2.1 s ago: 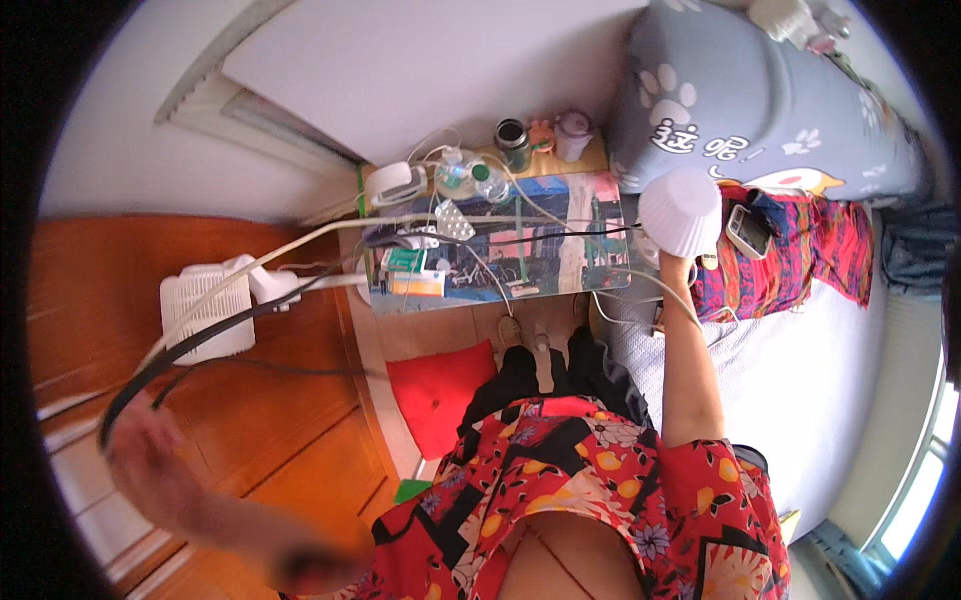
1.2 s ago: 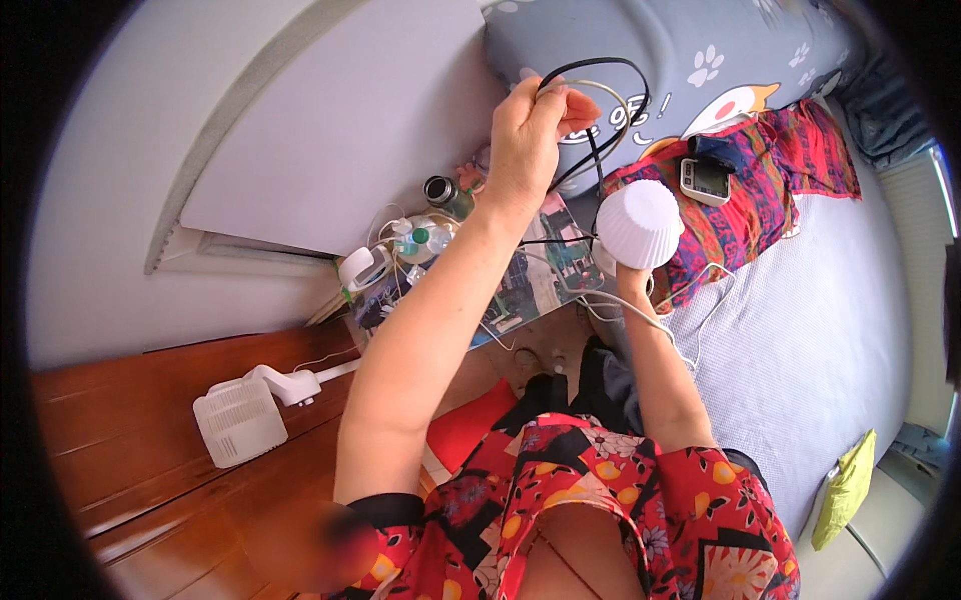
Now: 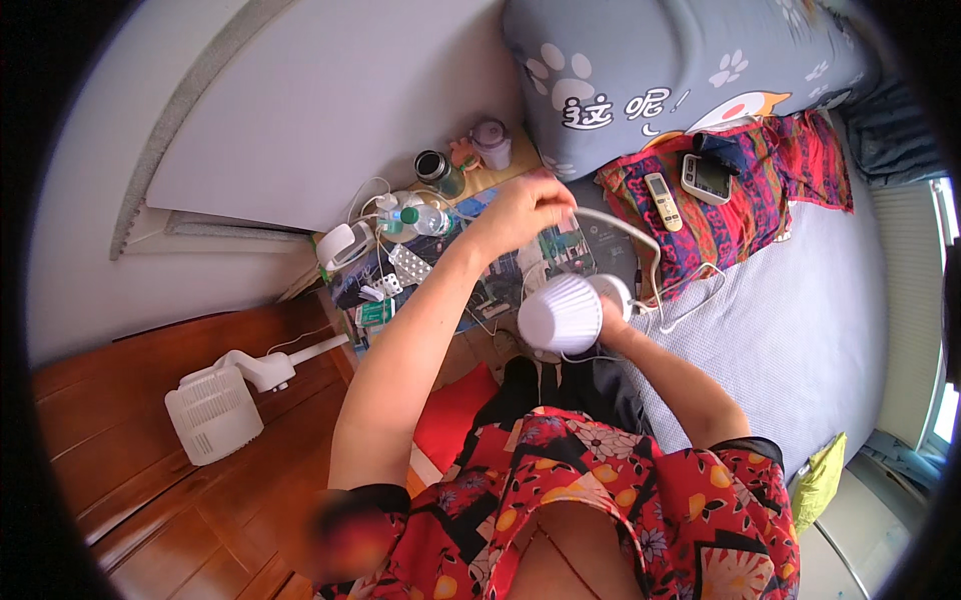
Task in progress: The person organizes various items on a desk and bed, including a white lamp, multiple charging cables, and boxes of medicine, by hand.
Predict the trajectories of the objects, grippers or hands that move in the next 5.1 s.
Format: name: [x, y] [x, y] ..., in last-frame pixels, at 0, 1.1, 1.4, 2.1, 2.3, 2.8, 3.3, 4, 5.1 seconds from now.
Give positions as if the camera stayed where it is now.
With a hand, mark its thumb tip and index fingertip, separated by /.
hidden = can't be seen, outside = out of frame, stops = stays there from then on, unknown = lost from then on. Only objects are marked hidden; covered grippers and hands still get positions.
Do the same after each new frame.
white lamp with pleated shade: [568, 312] [776, 374] [757, 350] [589, 265] [577, 262] [543, 238] [504, 187] stops
black and cream charging cables: [493, 312] [595, 388] [600, 378] [534, 319] [531, 322] [524, 314] stops
thick white power cord: [631, 229] [582, 260] [616, 237] [578, 178] [572, 187] [575, 161] [537, 144] [532, 161] [437, 48]
left hand: [567, 219]/[572, 211] [534, 285]/[528, 286] [577, 213]/[582, 199] [519, 226]/[517, 203] [504, 237]/[505, 219] [509, 187]/[504, 187] [483, 155]/[479, 155] [467, 175]/[464, 172] [394, 148]/[397, 145]
right hand: [564, 302]/[559, 279] [787, 344]/[798, 321] [764, 320]/[772, 297] [620, 278]/[618, 261] [603, 275]/[601, 259] [574, 260]/[572, 245] [518, 204]/[524, 181] [599, 189]/[611, 174] [534, 60]/[529, 50]

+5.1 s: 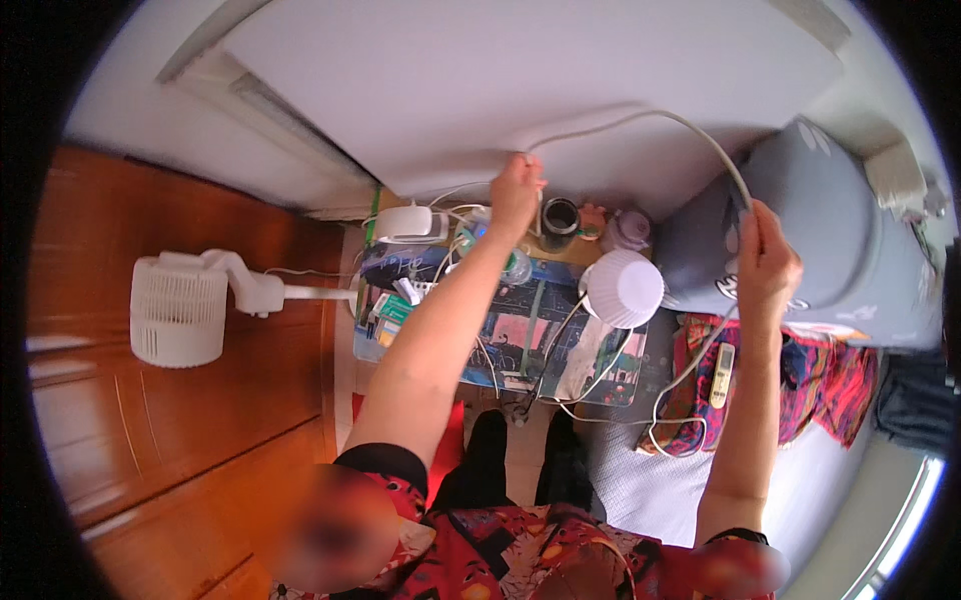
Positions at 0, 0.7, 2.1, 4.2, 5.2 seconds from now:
thick white power cord: [661, 112] [643, 141] [676, 144] [691, 284] [696, 285]
left hand: [532, 166]/[536, 165] [556, 203]/[542, 187] [557, 146]/[553, 148] [629, 58]/[645, 56] [712, 213]/[723, 187]
right hand: [753, 218]/[754, 203] [745, 223]/[744, 215] [766, 228]/[761, 209] [715, 488]/[714, 488] [793, 222]/[788, 184]

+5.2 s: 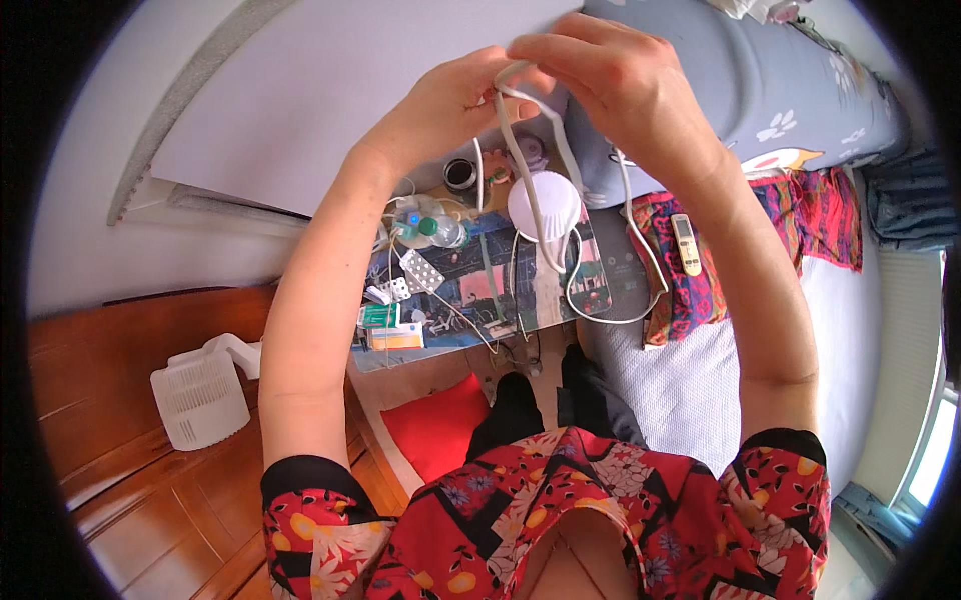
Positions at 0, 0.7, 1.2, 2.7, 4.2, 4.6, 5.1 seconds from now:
thick white power cord: [526, 157] [447, 96] [417, 132] [558, 66] [596, 200] [589, 170] [556, 138]
left hand: [522, 102]/[526, 78] [323, 77]/[319, 90] [336, 99]/[321, 122] [526, 54]/[522, 50] [652, 118]/[666, 137] [660, 80]/[640, 99] [585, 82]/[598, 74]
right hand: [551, 64]/[516, 44] [666, 221]/[665, 220] [640, 157]/[643, 156] [563, 150]/[553, 125] [731, 256]/[733, 249] [672, 227]/[655, 225] [659, 163]/[626, 158]

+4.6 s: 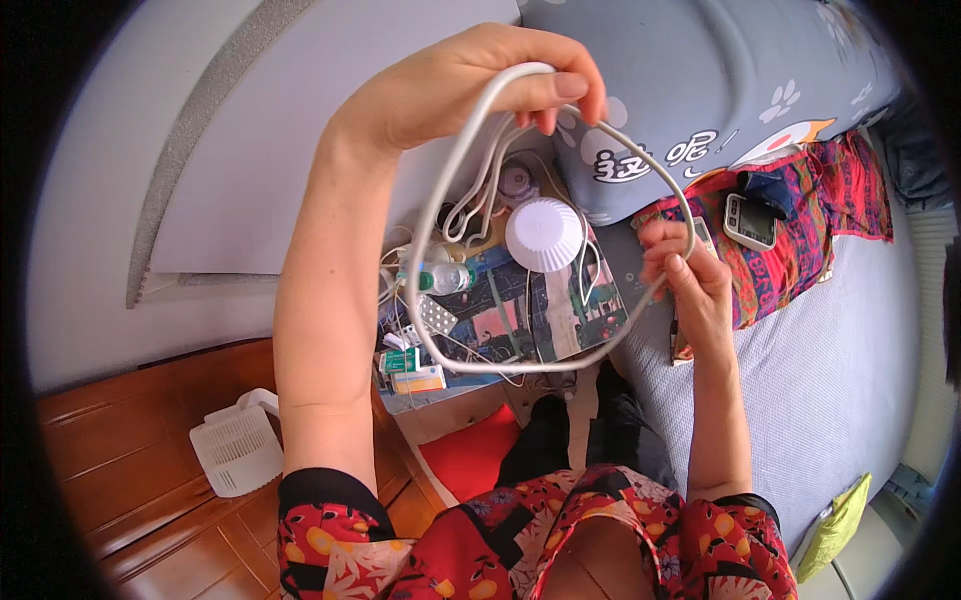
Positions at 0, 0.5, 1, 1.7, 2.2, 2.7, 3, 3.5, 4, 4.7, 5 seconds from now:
thick white power cord: [548, 217] [502, 189] [587, 266] [638, 211] [715, 289] [694, 312] [665, 332] [618, 303] [629, 310] [620, 317] [649, 306]
left hand: [591, 97]/[582, 123] [517, 117]/[532, 103] [597, 200]/[629, 199] [441, 134]/[441, 148] [687, 248]/[688, 260] [544, 317]/[546, 305] [532, 353]/[513, 340] [549, 360]/[549, 364] [549, 362]/[552, 366] [548, 361]/[552, 363] [539, 365]/[533, 357]
right hand: [665, 257]/[648, 256] [630, 191]/[594, 191] [591, 202]/[572, 212] [618, 215]/[591, 213] [658, 297]/[653, 281] [724, 267]/[729, 251] [657, 300]/[653, 297] [600, 266]/[597, 262] [652, 357]/[657, 351] [612, 342]/[618, 339] [663, 323]/[681, 305]

